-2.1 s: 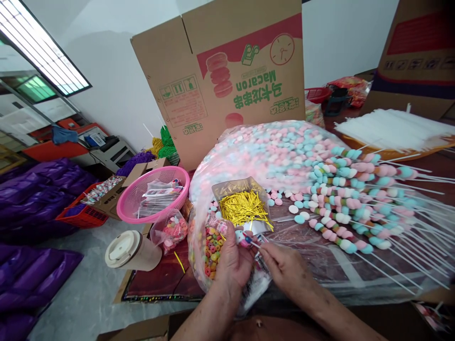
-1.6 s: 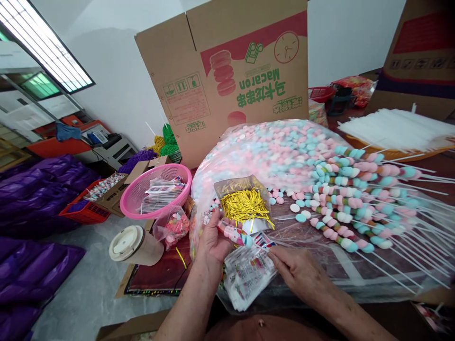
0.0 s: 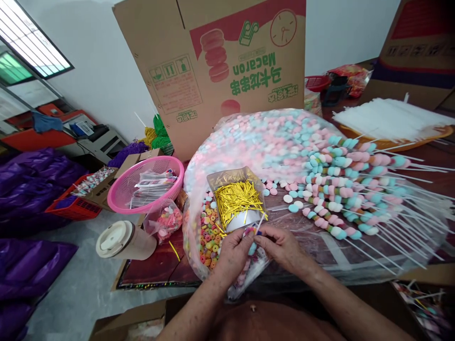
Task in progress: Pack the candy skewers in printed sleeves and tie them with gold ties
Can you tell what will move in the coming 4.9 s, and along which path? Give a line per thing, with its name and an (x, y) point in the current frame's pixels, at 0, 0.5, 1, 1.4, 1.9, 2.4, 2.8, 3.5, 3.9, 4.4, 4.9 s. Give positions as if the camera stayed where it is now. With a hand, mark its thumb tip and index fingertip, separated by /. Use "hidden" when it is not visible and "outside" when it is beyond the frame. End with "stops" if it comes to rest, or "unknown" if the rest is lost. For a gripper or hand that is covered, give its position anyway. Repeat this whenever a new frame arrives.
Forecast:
pastel candy skewer: (245, 264) (244, 283) (238, 282) (232, 276) (224, 270) (218, 264) (219, 267) (221, 270) (221, 268) (220, 281) (230, 274)
printed clear sleeve: (245, 264) (244, 286) (237, 286) (247, 284) (232, 275) (218, 267) (219, 270) (221, 273) (220, 271) (219, 284) (230, 277)
gold twist tie: hidden hidden hidden hidden hidden (241, 212) (226, 221) (216, 235) (217, 235) (229, 250) (230, 236)
left hand: (254, 233)/(253, 240) (259, 250)/(260, 256) (254, 252)/(247, 244) (259, 273)/(258, 274) (221, 244)/(222, 247) (221, 233)/(218, 234) (222, 233)/(221, 233) (228, 240)/(231, 242) (223, 236)/(228, 244) (229, 256)/(233, 251) (227, 235)/(228, 232)
right hand: (255, 237)/(257, 246) (253, 239)/(253, 246) (263, 248)/(246, 243) (260, 267)/(263, 276) (251, 210)/(250, 218) (249, 214)/(247, 218) (233, 216)/(232, 220) (225, 240)/(222, 227) (228, 239)/(227, 213) (229, 255)/(225, 262) (231, 241)/(235, 251)

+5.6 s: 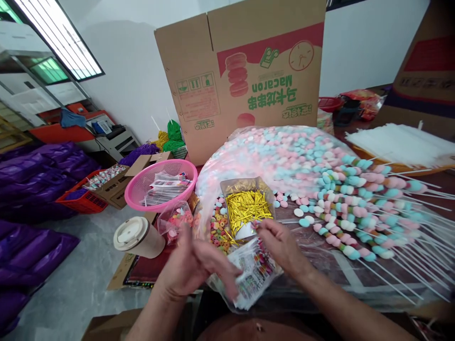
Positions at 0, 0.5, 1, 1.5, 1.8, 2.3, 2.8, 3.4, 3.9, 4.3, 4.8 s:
pastel candy skewer: (262, 254) (239, 286) hidden hidden hidden hidden hidden hidden hidden hidden hidden
printed clear sleeve: (262, 257) (238, 290) hidden hidden hidden hidden hidden hidden hidden hidden hidden
pastel candy skewer: hidden hidden hidden hidden hidden hidden hidden (321, 243) (313, 254) (305, 252) (280, 244)
printed clear sleeve: hidden hidden hidden (263, 263) (251, 253) (267, 252) (272, 247) (266, 248) (267, 246) (264, 242) (254, 226)
left hand: (201, 224)/(234, 239) (254, 253)/(260, 265) (295, 280)/(299, 277) (265, 250)/(262, 251) (257, 248)/(252, 250) (276, 252)/(270, 259) (285, 258)/(279, 265) (261, 242)/(265, 241) (261, 240)/(264, 244) (259, 236)/(260, 244) (254, 210)/(237, 195)
right hand: (252, 244)/(256, 258) (249, 258)/(257, 269) (311, 277)/(299, 274) (375, 289)/(364, 279) (264, 241)/(259, 227) (280, 246)/(285, 253) (298, 246)/(303, 269) (376, 268)/(359, 256) (366, 278)/(348, 267) (365, 279)/(345, 267) (321, 271)/(308, 268)

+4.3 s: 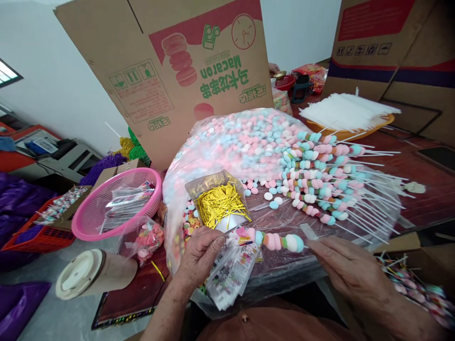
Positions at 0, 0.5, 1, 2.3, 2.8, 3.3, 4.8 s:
pastel candy skewer: (271, 241) (248, 239) (225, 237) (220, 237) (208, 230) (204, 238) (222, 255)
printed clear sleeve: (235, 240) (222, 227) (213, 227) (216, 231) (207, 226) (207, 237) (230, 249)
left hand: (222, 239)/(227, 246) (208, 217)/(191, 201) (214, 218)/(229, 224) (209, 213)/(218, 211) (210, 217)/(219, 227) (185, 211)/(188, 218) (233, 264)/(226, 253)
right hand: (322, 253)/(306, 246) (285, 257)/(275, 257) (246, 259)/(252, 277) (240, 259)/(244, 271) (240, 252)/(248, 271) (243, 259)/(254, 278) (246, 251)/(255, 264)

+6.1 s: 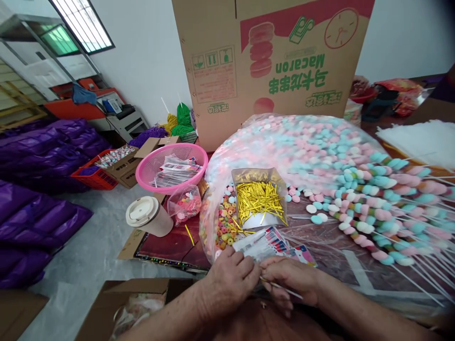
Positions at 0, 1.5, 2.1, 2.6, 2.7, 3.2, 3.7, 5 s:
pastel candy skewer: (260, 278) (243, 288) (247, 285) (246, 273) (246, 273) (239, 269) (268, 270) hidden
printed clear sleeve: (257, 276) (242, 291) (246, 288) (245, 276) (246, 276) (237, 271) (269, 274) hidden
gold twist tie: hidden (243, 252) (252, 255) (249, 240) (248, 240) hidden hidden hidden
left hand: (254, 274)/(257, 274) (248, 259)/(249, 268) (253, 257)/(256, 259) (248, 241)/(251, 240) (248, 238)/(249, 239) (197, 208)/(236, 206) (241, 224)/(254, 251) (286, 252)/(276, 241)
right hand: (263, 270)/(265, 288) (247, 252)/(240, 229) (253, 258)/(252, 269) (255, 247)/(250, 253) (256, 248)/(249, 253) (262, 241)/(260, 256) (262, 231)/(268, 245) unknown

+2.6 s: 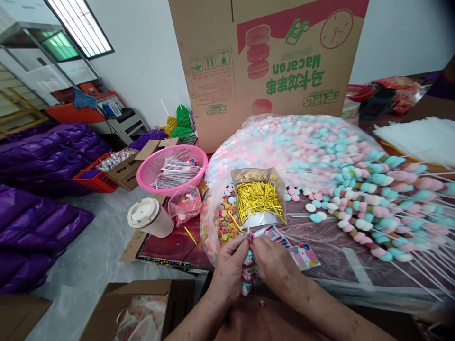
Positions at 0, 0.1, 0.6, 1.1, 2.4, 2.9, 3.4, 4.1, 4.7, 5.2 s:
pastel candy skewer: (247, 273) (247, 273) (240, 268) (268, 269) hidden hidden hidden hidden hidden hidden
printed clear sleeve: (247, 276) (247, 276) (238, 270) (269, 273) hidden hidden hidden hidden hidden hidden
pastel candy skewer: hidden hidden hidden hidden hidden hidden hidden hidden (336, 242) (327, 249)
printed clear sleeve: hidden hidden hidden hidden (288, 250) (279, 243) (294, 238) (304, 248) (283, 236) (280, 230)
left hand: (249, 241)/(252, 240) (248, 238)/(249, 240) (198, 209)/(236, 206) (241, 224)/(255, 251) (287, 251)/(277, 241) (279, 234)/(276, 218) (291, 234)/(292, 233) (301, 247)/(296, 251) (270, 227)/(273, 232) (278, 224)/(277, 229)
right hand: (255, 247)/(251, 253) (257, 248)/(250, 253) (262, 240)/(260, 255) (263, 231)/(268, 245) unknown

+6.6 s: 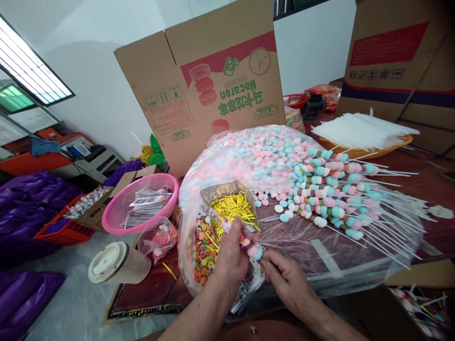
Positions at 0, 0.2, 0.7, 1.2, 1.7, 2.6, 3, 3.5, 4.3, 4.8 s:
pastel candy skewer: (243, 240) (233, 238) (231, 244) (233, 244) (234, 246) (230, 247) (231, 243) (230, 247) (231, 243) (229, 242)
printed clear sleeve: (229, 227) (227, 234) (227, 241) (226, 237) (230, 241) stops
left hand: (239, 217)/(245, 229) (231, 219)/(240, 232) (196, 210)/(199, 218) (216, 211)/(220, 211) (215, 213)/(225, 217) (206, 211)/(215, 211) (198, 212)/(208, 214) (203, 215)/(216, 219) (218, 215)/(231, 223) (211, 209)/(216, 210)
right hand: (260, 260)/(260, 274) (257, 260)/(257, 273) (271, 276)/(265, 282) (264, 276)/(274, 298) (258, 279)/(268, 302) (267, 278)/(262, 288) (272, 277)/(262, 275) (271, 276)/(260, 269) (256, 276)/(256, 289) (260, 268)/(260, 288)

